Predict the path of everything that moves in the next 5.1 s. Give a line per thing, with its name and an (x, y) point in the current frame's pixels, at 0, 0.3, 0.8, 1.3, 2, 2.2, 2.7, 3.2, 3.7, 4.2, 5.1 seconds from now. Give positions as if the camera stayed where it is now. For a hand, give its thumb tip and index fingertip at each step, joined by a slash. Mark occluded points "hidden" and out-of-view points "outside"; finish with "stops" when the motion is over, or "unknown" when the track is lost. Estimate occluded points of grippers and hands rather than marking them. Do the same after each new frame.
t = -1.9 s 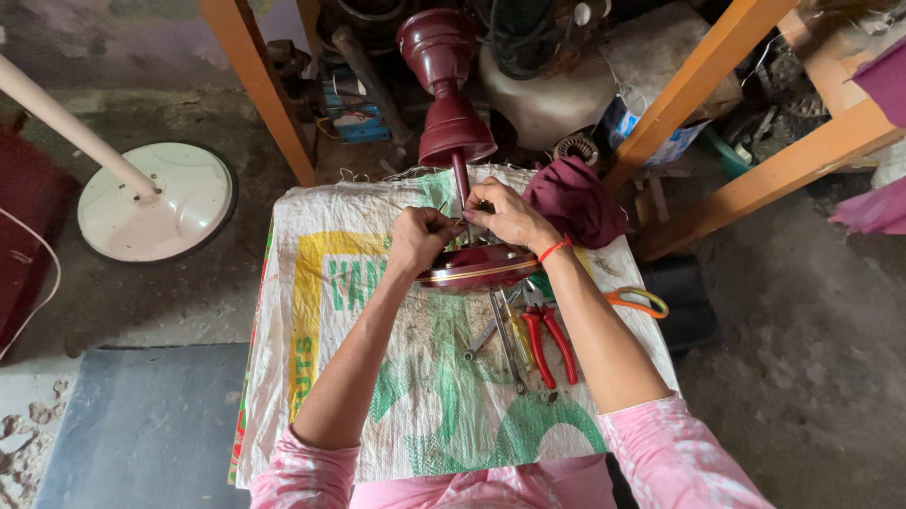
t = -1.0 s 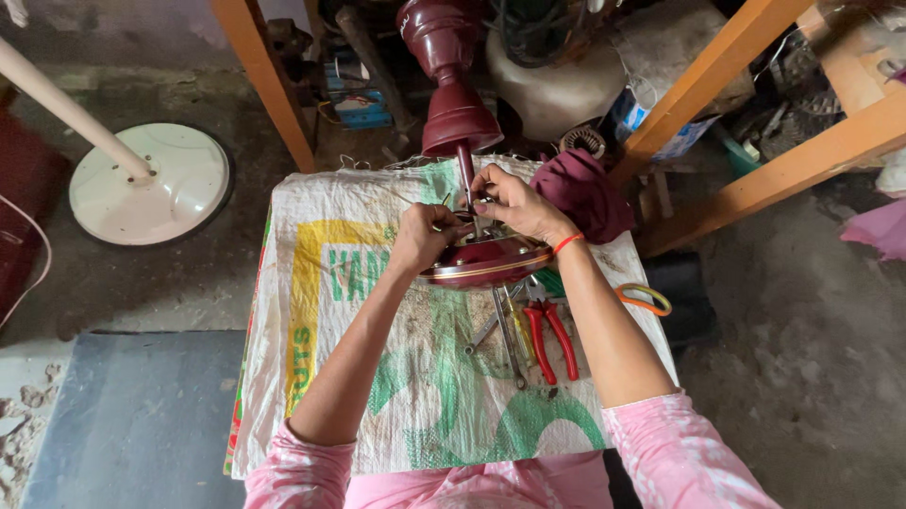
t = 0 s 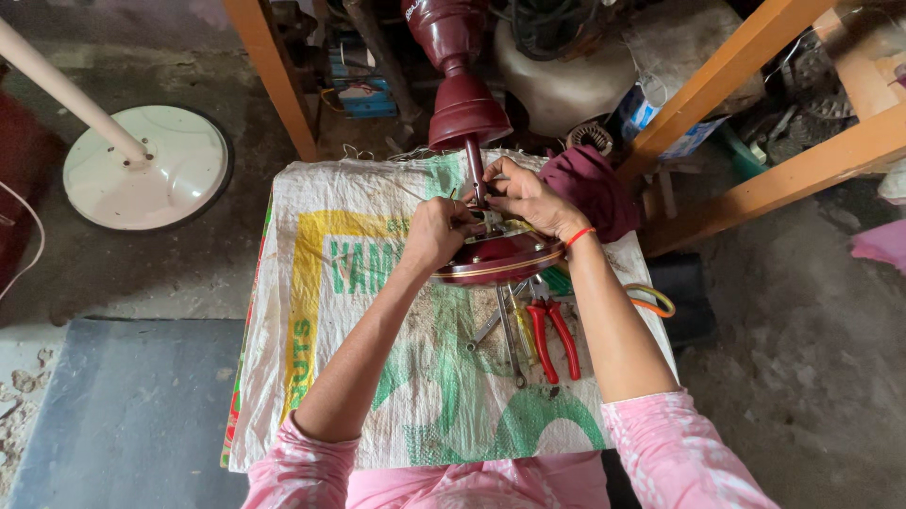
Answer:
left hand: (475, 229)/(473, 221) (473, 226)/(470, 221) (476, 229)/(469, 219) (466, 222)/(468, 216) (471, 234)/(471, 228) (473, 230)/(471, 229) (480, 230)/(474, 221) (466, 238)/(460, 227) (460, 239)/(456, 224) (465, 239)/(464, 230) (454, 233)/(466, 227)
right hand: (485, 201)/(484, 182) (485, 202)/(485, 184) (482, 204)/(482, 185) (479, 208)/(480, 187) (479, 209)/(483, 190) (477, 212)/(482, 191) stops

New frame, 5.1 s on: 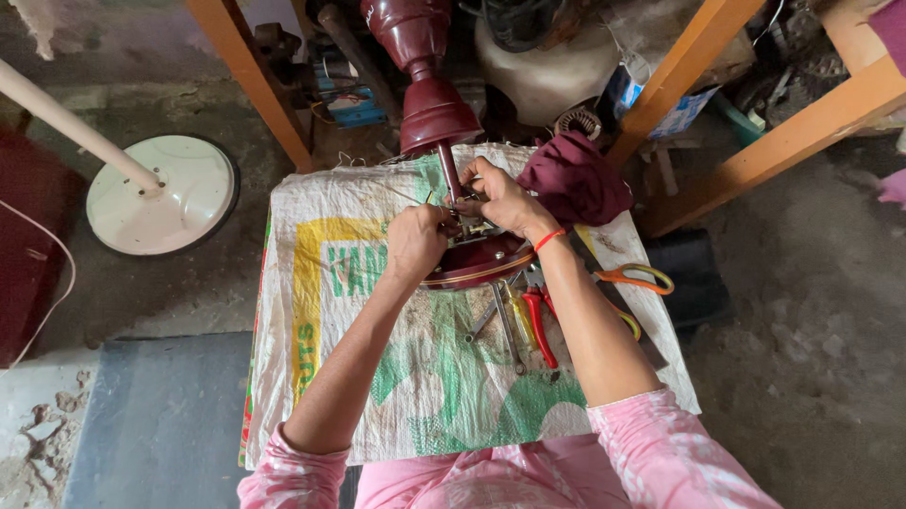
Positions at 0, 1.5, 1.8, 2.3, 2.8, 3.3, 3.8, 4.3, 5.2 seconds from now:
yellow screwdriver: (521, 318) (521, 318) (521, 318) (521, 318) (518, 309) (591, 253) (479, 219) (473, 213) (470, 209)
left hand: (439, 229)/(450, 222) (491, 294)/(463, 230) (491, 285)/(459, 235) (489, 286)/(459, 236) (488, 283)/(458, 231) stops
right hand: (454, 209)/(461, 186) (454, 208)/(468, 182) (452, 211)/(466, 182) (499, 183)/(517, 166) (525, 329)/(527, 319) (595, 256)/(603, 245) (505, 217)/(489, 206) (506, 211)/(492, 207) (472, 208)/(476, 201)

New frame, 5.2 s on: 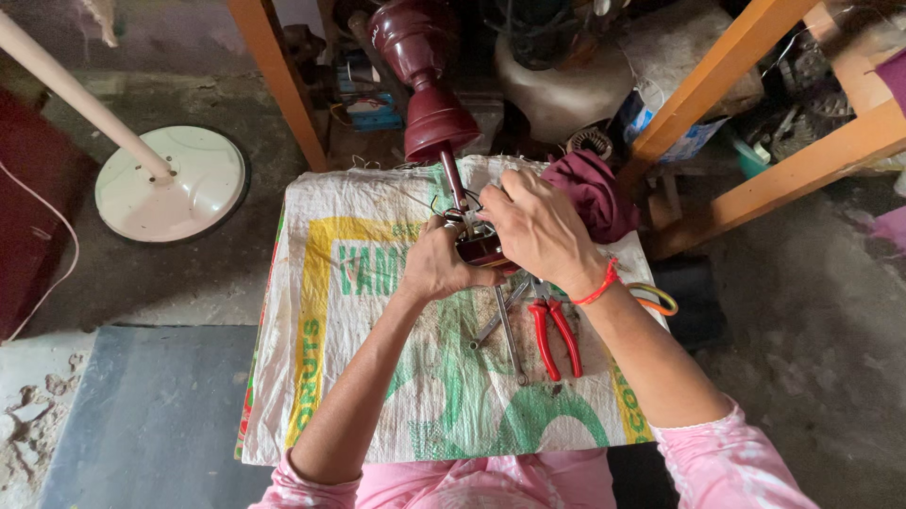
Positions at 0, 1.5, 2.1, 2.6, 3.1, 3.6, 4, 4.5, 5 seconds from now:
right hand: (488, 212)/(492, 204) (492, 210)/(495, 197) (484, 200)/(501, 197) (478, 189)/(497, 183) (486, 203)/(497, 192) (485, 212)/(494, 192) (482, 199)/(496, 187) (485, 210)/(499, 207) (496, 212)/(508, 205)

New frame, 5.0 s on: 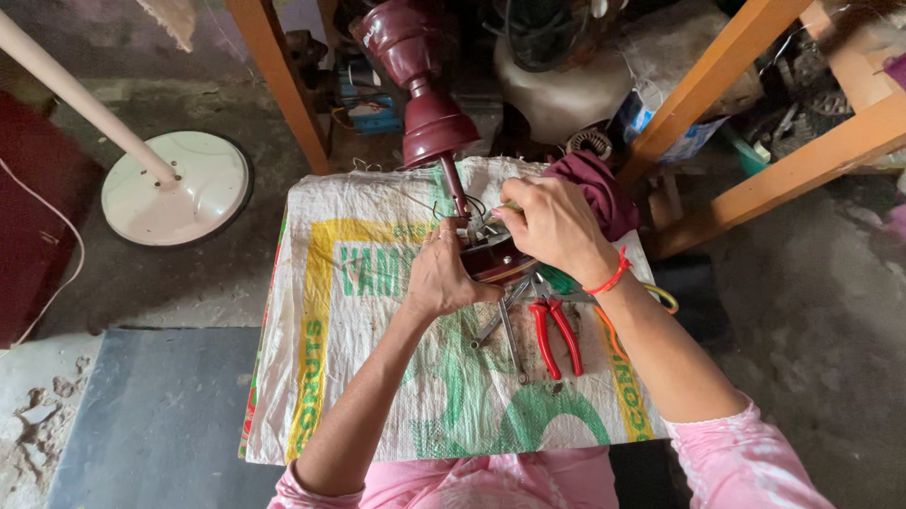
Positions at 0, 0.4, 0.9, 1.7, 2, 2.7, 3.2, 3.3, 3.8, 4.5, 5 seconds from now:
left hand: (495, 290)/(460, 229) (493, 287)/(458, 216) (481, 300)/(471, 207) (486, 292)/(466, 206) (481, 289)/(458, 206) (489, 299)/(468, 210) stops
right hand: (495, 211)/(507, 203) (502, 225)/(511, 209) (507, 224)/(515, 209) (491, 224)/(508, 216) (483, 220)/(509, 219) (500, 227)/(513, 218) (493, 218)/(517, 221) (494, 216)/(522, 218) (511, 220)/(515, 209) (493, 221)/(509, 221) (487, 228)/(502, 210)

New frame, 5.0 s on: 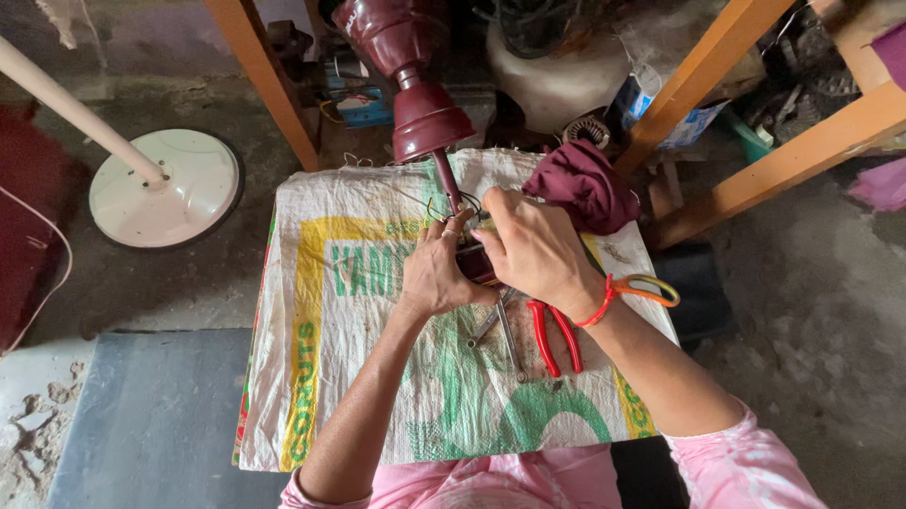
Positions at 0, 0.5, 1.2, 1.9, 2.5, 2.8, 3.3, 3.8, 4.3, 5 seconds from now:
maroon ceiling fan motor with downrod and canopies: (473, 262) (474, 263) (475, 265) (483, 266) (481, 290) (468, 290) stops
yellow screwdriver: (486, 225) (495, 227) (500, 228) (596, 223) hidden hidden hidden hidden hidden hidden
left hand: (489, 297)/(461, 208) (488, 301)/(459, 209) (493, 298)/(462, 210) (481, 306)/(466, 215) (485, 340)/(467, 226) (468, 341)/(449, 233) (476, 357)/(428, 264) (465, 291)/(435, 272) (459, 278)/(440, 270) (449, 274)/(435, 272)
right hand: (481, 231)/(496, 212) (490, 229)/(503, 225) (487, 222)/(503, 225) (605, 221)/(603, 221) (504, 220)/(494, 205) (488, 237)/(479, 221) (498, 254)/(489, 221) (499, 253)/(491, 214) (499, 251)/(486, 219) (498, 253)/(488, 209)

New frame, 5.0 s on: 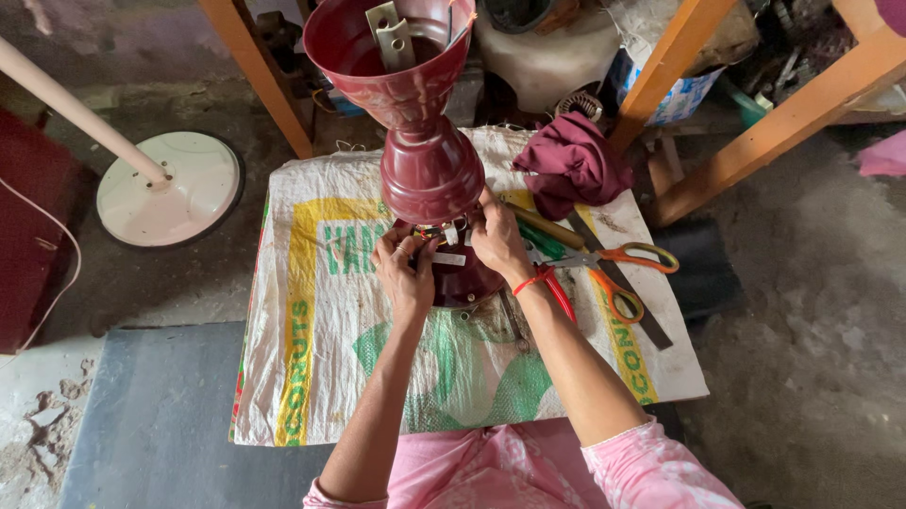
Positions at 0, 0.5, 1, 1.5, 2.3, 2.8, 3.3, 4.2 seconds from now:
left hand: (436, 244)/(422, 244) (437, 241)/(422, 241) (418, 266)/(399, 247) (449, 225)/(392, 189) (447, 168)/(445, 160) (450, 163)/(446, 157) (429, 164)/(435, 170) (419, 166)/(430, 178)
right hand: (482, 221)/(469, 177) (476, 219)/(464, 187) (476, 217)/(466, 190) (463, 225)/(459, 204) (468, 221)/(462, 211) (458, 225)/(464, 214) (457, 217)/(458, 208) (455, 228)/(454, 215)

